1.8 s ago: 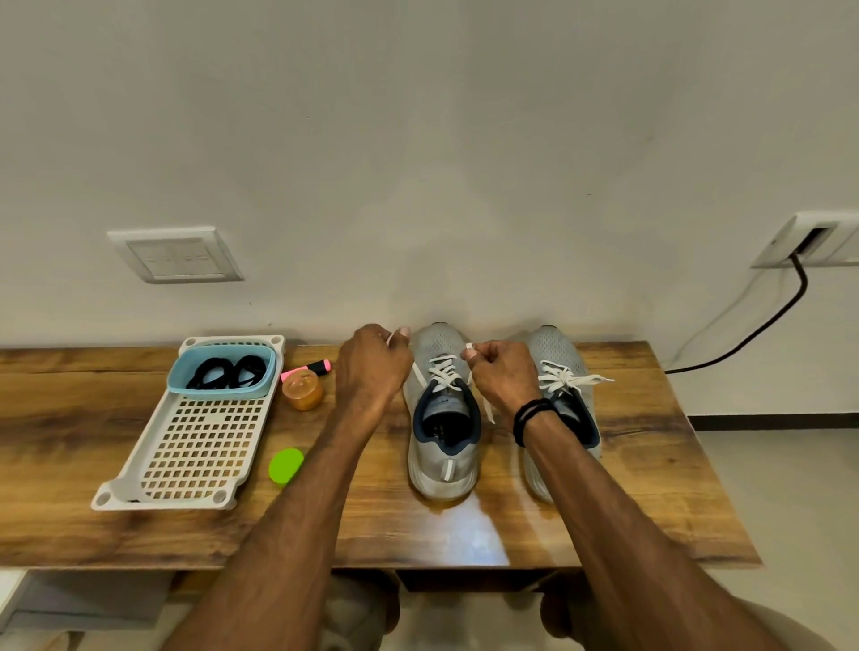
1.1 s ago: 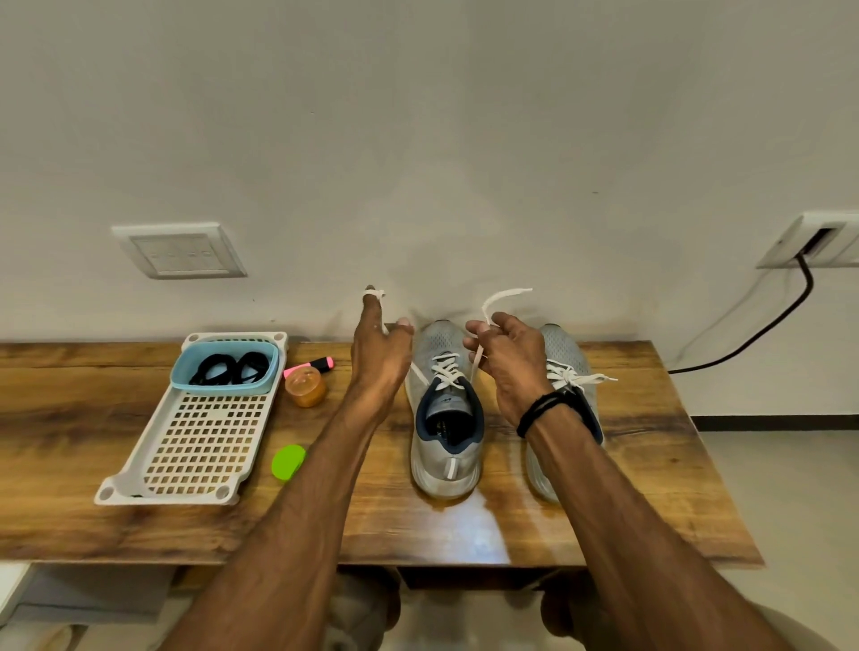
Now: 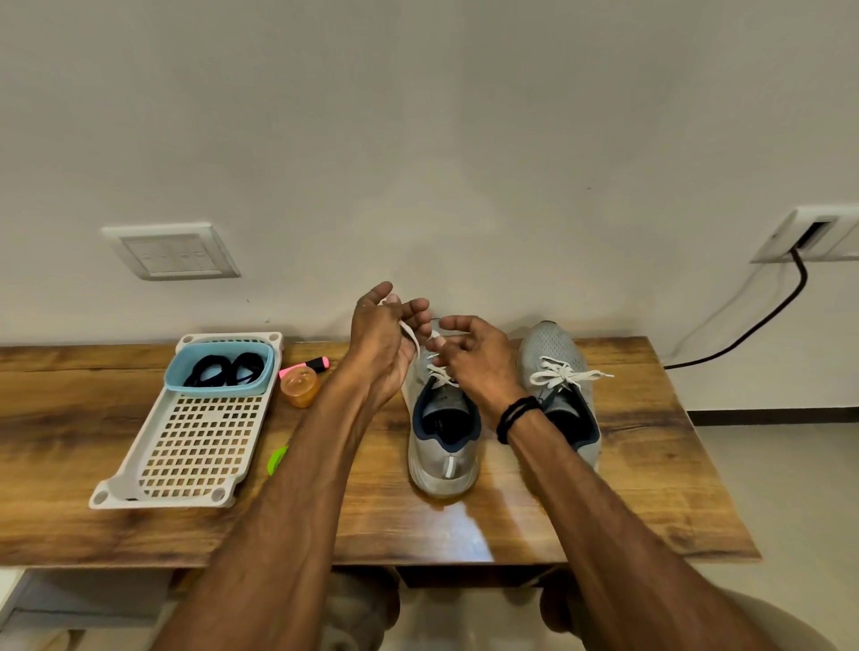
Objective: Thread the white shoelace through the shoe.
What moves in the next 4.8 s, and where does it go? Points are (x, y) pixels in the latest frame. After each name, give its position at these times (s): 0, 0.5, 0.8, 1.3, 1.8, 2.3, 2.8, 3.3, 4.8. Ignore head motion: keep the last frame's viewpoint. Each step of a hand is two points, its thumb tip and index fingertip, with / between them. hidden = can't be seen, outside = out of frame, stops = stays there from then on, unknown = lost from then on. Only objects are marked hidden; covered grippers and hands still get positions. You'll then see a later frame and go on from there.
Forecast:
white shoelace: (432, 360) (424, 364) (414, 358) (436, 364) (443, 361) (447, 359) (440, 359) (442, 365) (442, 376)
left hand: (397, 309)/(392, 288) (348, 319)/(353, 310) (360, 310)/(358, 316) (408, 332)/(424, 364) (412, 311)/(396, 288) (444, 341)/(460, 337) (431, 322)/(441, 340) (442, 351)/(432, 331) (395, 370)/(395, 344)
right hand: (435, 339)/(438, 326) (424, 352)/(423, 338) (413, 361)/(408, 345) (429, 346)/(428, 331) (465, 326)/(475, 320) (445, 310)/(454, 295) (450, 332)/(450, 336) (444, 349)/(454, 345) (482, 378)/(487, 362)

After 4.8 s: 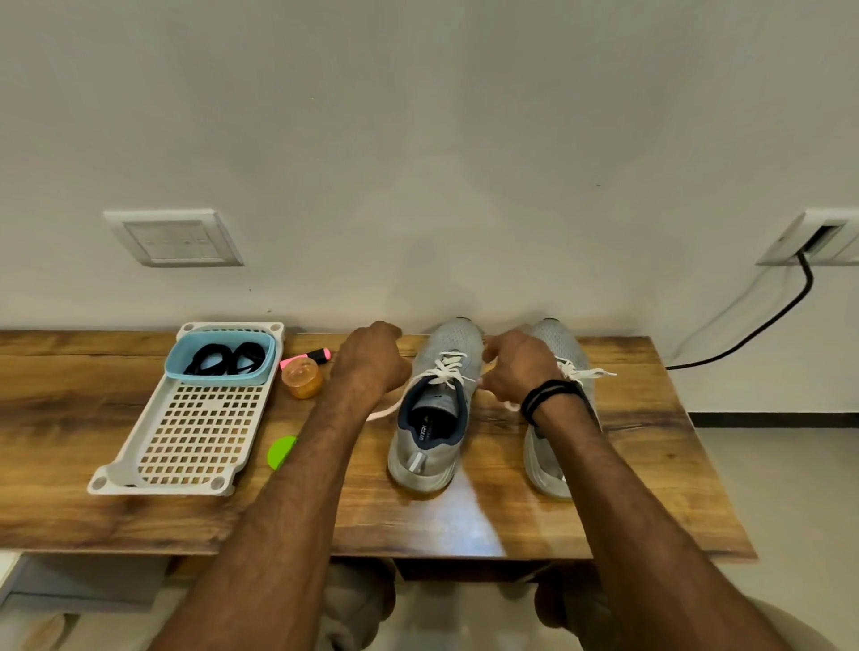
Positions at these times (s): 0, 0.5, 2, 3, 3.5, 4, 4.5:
grey sneaker: (435, 409) (436, 411) (444, 415) (446, 414) (452, 410) (449, 412) (446, 412)
white shoelace: (444, 370) (449, 369) (455, 352) (448, 359) (450, 352) stops
left hand: (397, 363)/(397, 337) (417, 374)/(412, 368) (456, 358)/(455, 348) (435, 374)/(433, 335) (447, 363)/(431, 348) (454, 353)/(448, 351) (455, 360)/(450, 349)
right hand: (484, 374)/(489, 358) (488, 367)/(492, 364) (462, 326)/(453, 330) (455, 348)/(464, 347) (451, 337)/(463, 345) (457, 339)/(461, 343) (455, 349)/(453, 347)

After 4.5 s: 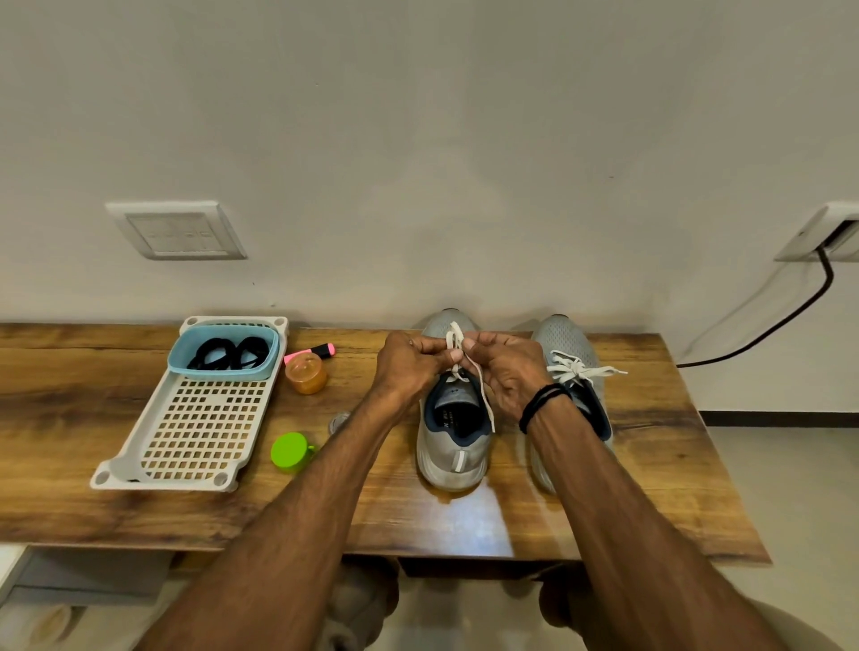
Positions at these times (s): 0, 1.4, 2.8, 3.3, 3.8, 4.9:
left hand: (462, 356)/(457, 345) (465, 357)/(467, 357) (452, 351)/(449, 347) (451, 348)/(451, 347) (452, 346)/(448, 357) (440, 373)/(410, 360)
right hand: (463, 345)/(461, 343) (456, 341)/(465, 342) (446, 365)/(447, 353) (465, 354)/(470, 369) (444, 365)/(461, 344) (488, 339)/(508, 324)

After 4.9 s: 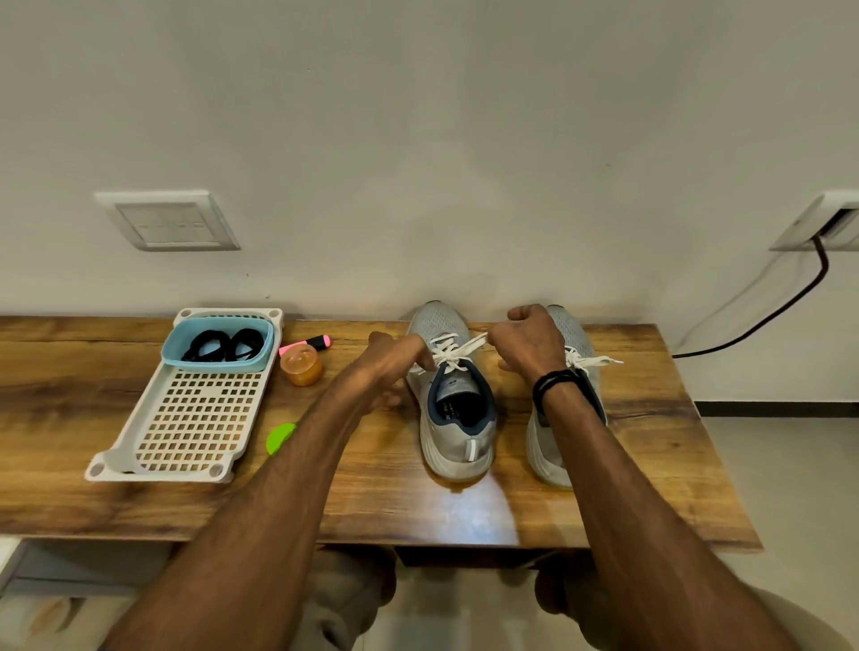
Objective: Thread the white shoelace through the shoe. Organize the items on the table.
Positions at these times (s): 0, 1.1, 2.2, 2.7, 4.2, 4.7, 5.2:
grey sneaker: (452, 397) (447, 397) (524, 403) (526, 402) (527, 395) stops
grey sneaker: (569, 388) (569, 388) (590, 404) (588, 400) (594, 390) stops
white shoelace: (452, 353) (530, 360) stops
small green-lidded container: (281, 439) (281, 439) (281, 439) (281, 439) (281, 439) (267, 407) (181, 434)
small clear jar: hidden (338, 415) (338, 415) (338, 415) (338, 415) (328, 404) (208, 443)
left hand: (436, 364)/(406, 351) (437, 405)/(403, 347) (533, 416)/(505, 374) (533, 416)/(510, 369) (296, 454)/(280, 404) (249, 438)/(245, 396) (181, 459)/(170, 418)
right hand: (483, 329)/(504, 315) (487, 354)/(512, 305) (621, 426)/(620, 380) (613, 423)/(617, 393) (356, 412)/(367, 366) (306, 415)/(317, 395) (202, 442)/(212, 419)

